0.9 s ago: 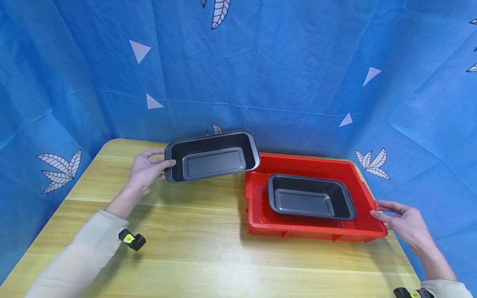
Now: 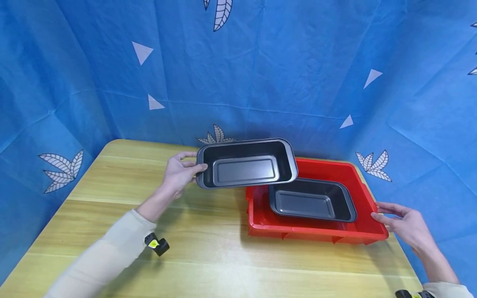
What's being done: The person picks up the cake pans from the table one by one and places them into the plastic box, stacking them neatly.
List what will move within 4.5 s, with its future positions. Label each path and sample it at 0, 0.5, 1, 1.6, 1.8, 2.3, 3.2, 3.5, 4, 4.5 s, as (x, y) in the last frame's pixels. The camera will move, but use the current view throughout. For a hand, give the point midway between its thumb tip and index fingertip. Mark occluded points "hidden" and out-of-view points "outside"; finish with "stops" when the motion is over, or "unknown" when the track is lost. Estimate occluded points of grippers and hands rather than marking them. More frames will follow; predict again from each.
dark gray rectangular cake pan: (247, 164) (264, 168) (278, 169) (296, 176) (301, 179) (309, 185) (314, 191) (315, 193) (313, 195) (311, 196)
left hand: (205, 161) (221, 163) (234, 164) (252, 167) (257, 168) (265, 173) (275, 176) (278, 178) (278, 180) (277, 183)

